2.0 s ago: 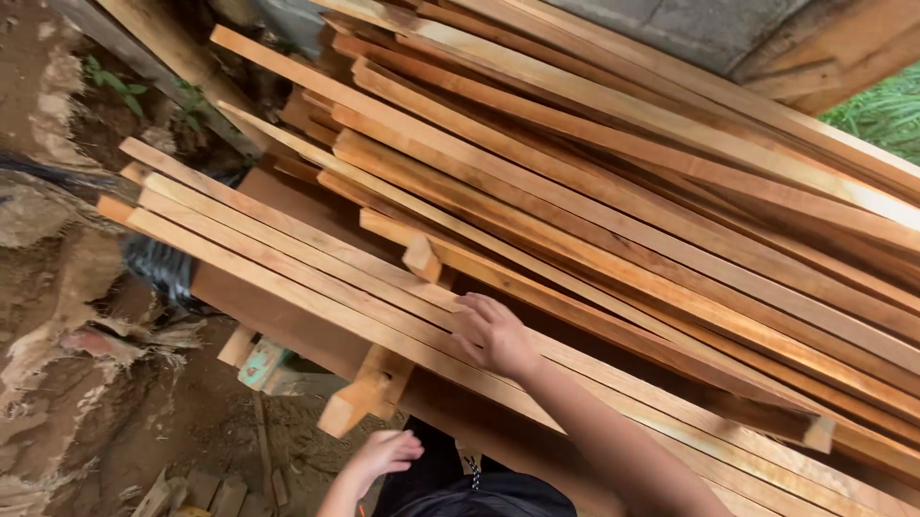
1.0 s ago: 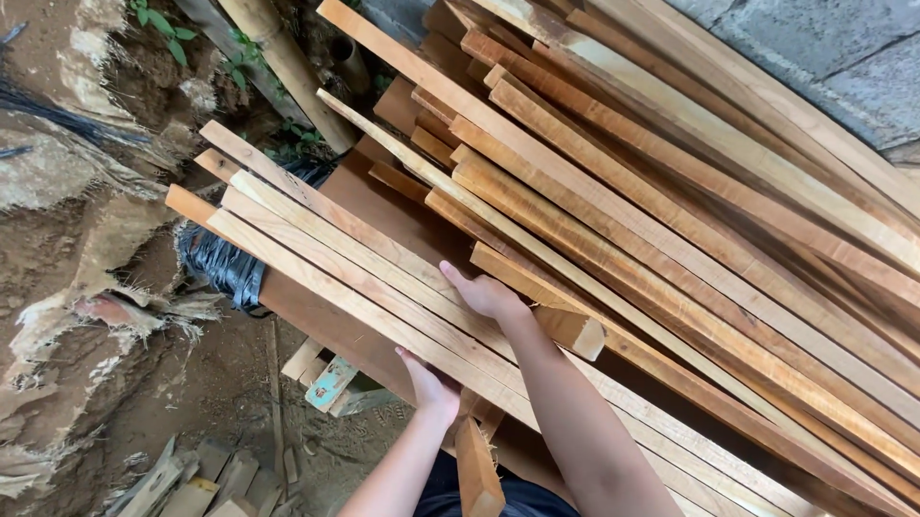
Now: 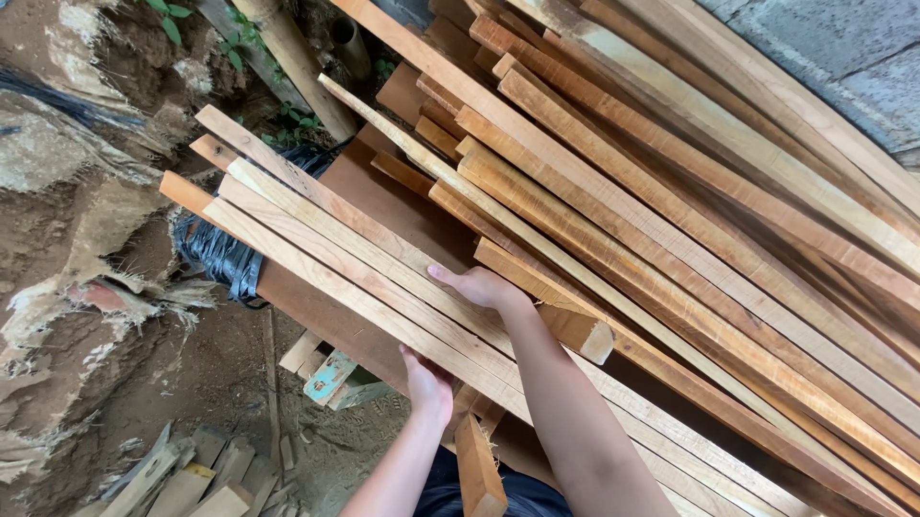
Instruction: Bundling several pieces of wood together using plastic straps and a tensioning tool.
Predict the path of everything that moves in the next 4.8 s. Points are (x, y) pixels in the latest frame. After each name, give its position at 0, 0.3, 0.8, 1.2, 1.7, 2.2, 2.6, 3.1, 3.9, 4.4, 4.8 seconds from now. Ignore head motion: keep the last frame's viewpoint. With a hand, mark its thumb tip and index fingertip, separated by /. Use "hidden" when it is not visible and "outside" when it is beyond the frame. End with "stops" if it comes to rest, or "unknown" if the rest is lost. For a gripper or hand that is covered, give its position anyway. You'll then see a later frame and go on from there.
bundle of pale wooden slats: (575, 409) (576, 411) (576, 407) (577, 405) (579, 415) (574, 408) (584, 416) (592, 433) (626, 466) stops
left hand: (399, 348)/(420, 335) (398, 349)/(426, 336) (404, 343)/(450, 344) (401, 339)/(445, 339) (378, 334)/(415, 326) (352, 316)/(391, 306) (380, 332)/(416, 336) (426, 420)/(429, 413) (585, 498)/(546, 477) (574, 479)/(539, 468) (582, 484)/(539, 469)
right hand: (430, 272)/(458, 288) (430, 273)/(462, 305) (437, 268)/(465, 292) (436, 273)/(475, 290) (441, 280)/(473, 295) (422, 277)/(447, 290) (478, 364)/(490, 322) outside/(624, 498) outside outside outside

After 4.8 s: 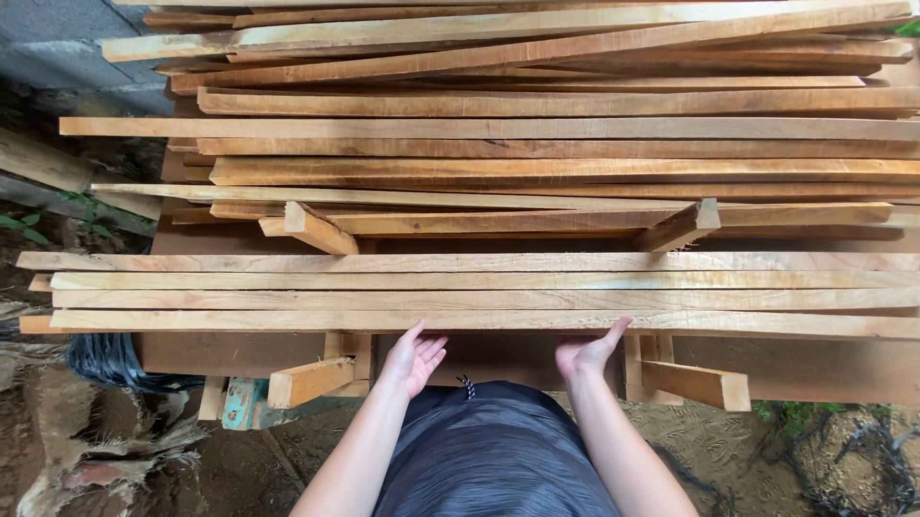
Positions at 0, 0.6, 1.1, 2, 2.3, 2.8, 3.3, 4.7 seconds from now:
bundle of pale wooden slats: (474, 292) (478, 290) (471, 288) (433, 295) (435, 292) (435, 291) (436, 289) (440, 280)
left hand: (423, 317)/(420, 338) (434, 323)/(426, 334) (422, 339)/(414, 341) (253, 303)/(284, 312) (269, 290)/(283, 301) (261, 287)/(277, 298) (252, 287)/(278, 293) (296, 305)/(298, 293)
right hand: (638, 314)/(602, 317) (626, 302)/(601, 304) (613, 302)/(580, 325) (305, 322)/(300, 293) (304, 322)/(293, 289) (303, 320)/(294, 282) (299, 316)/(292, 279) (294, 313)/(292, 264)

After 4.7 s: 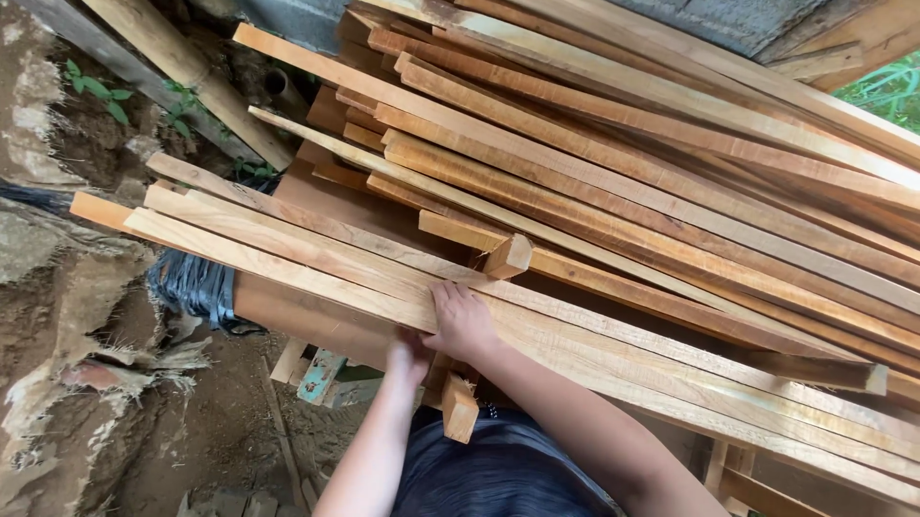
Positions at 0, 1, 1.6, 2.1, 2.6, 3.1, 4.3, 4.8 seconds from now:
left hand: (408, 320)/(413, 307) (379, 302)/(377, 299) (423, 322)/(425, 318) (429, 326)/(428, 320) (404, 312)/(401, 316) (416, 320)/(413, 320) (362, 299)/(361, 293) (357, 290)/(357, 285)

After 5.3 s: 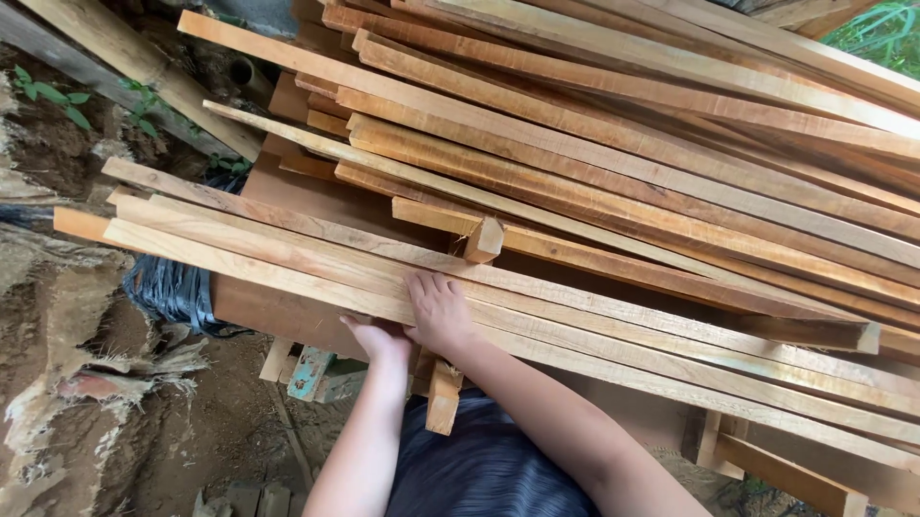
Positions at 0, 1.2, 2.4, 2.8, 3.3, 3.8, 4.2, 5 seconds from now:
bundle of pale wooden slats: (538, 320) (532, 322) (521, 312) (517, 308) (519, 310) (521, 321) (526, 330) (519, 323)
left hand: (335, 310)/(369, 299) (336, 311)/(366, 298) (347, 276)/(373, 288) (346, 278)/(368, 284) (347, 276)/(374, 284) (396, 292)/(393, 306) (396, 300)/(396, 317) (434, 255)/(430, 261)
right hand: (411, 331)/(412, 280) (407, 342)/(411, 289) (377, 213)/(414, 235) (374, 215)/(417, 242) (384, 242)/(401, 230) (482, 269)/(508, 280) (473, 277)/(503, 285) (483, 269)/(510, 286)

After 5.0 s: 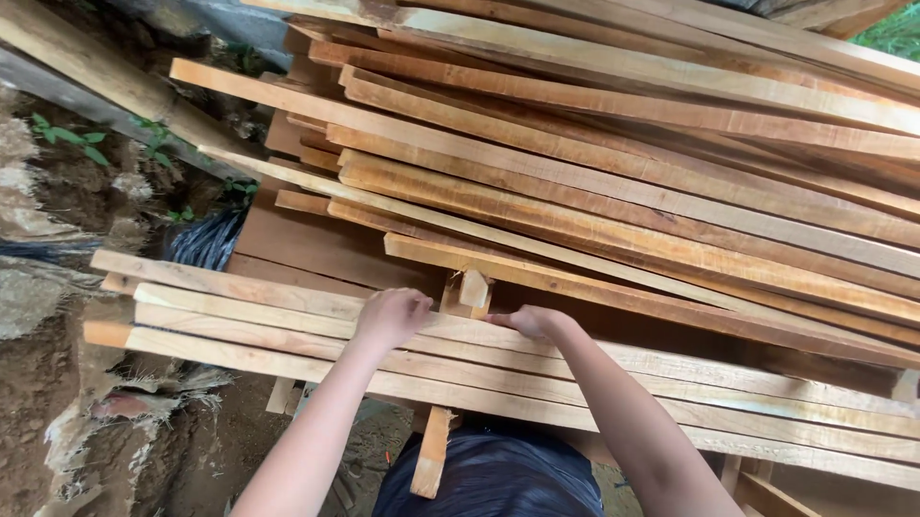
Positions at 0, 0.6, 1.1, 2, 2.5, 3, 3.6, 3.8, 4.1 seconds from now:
left hand: (428, 304)/(426, 307) (433, 304)/(414, 322) (416, 300)/(408, 314) (388, 296)/(375, 313) (377, 286)/(364, 312) (370, 286)/(360, 308) (362, 282)/(357, 300) (352, 282)/(340, 308) (350, 284)/(338, 308)
right hand: (480, 321)/(512, 329) (480, 309)/(508, 327) (474, 313)/(496, 333) (528, 334)/(542, 355) (546, 337)/(557, 356) (528, 331)/(543, 348) (513, 327)/(525, 342) (552, 335)/(567, 351) (539, 333)/(549, 347)

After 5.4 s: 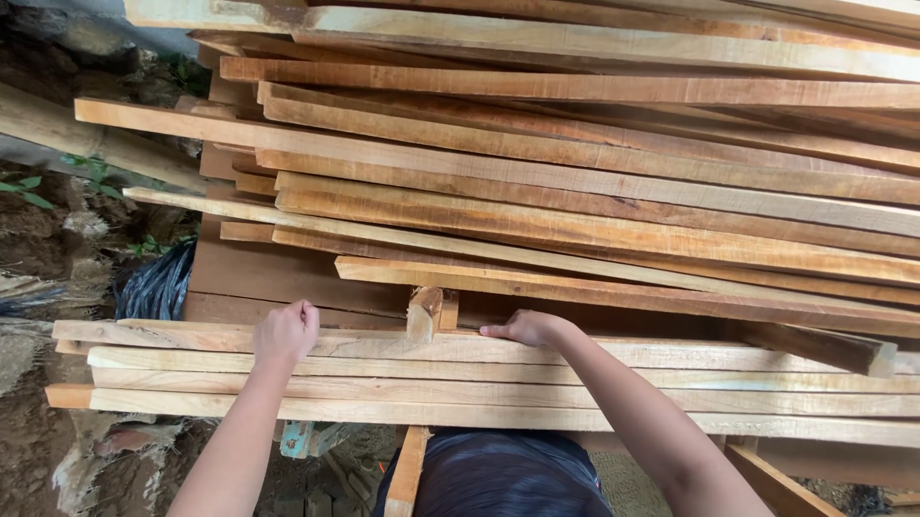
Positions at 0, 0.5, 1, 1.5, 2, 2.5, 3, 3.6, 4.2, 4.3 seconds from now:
bundle of pale wooden slats: (496, 381) (505, 397) (533, 419) (576, 387) (590, 388) (611, 400) (623, 379) (647, 382) (622, 388) (630, 396)
left hand: (308, 310)/(305, 328) (364, 409)/(365, 394) (411, 488)/(408, 479) (512, 410)/(491, 404) (500, 393)/(486, 389) (512, 404)/(500, 402) (745, 376)/(716, 332) (771, 382)/(698, 353) (625, 442)/(635, 371) (583, 433)/(616, 388)
right hand: (481, 331)/(504, 342) (516, 371)/(540, 346) (619, 445)/(604, 450) (711, 412)/(672, 391) (709, 417)/(667, 393) (768, 433)/(687, 403) (811, 429)/(747, 396) (818, 427)/(758, 401) (695, 465)/(690, 462) (681, 472)/(696, 448)

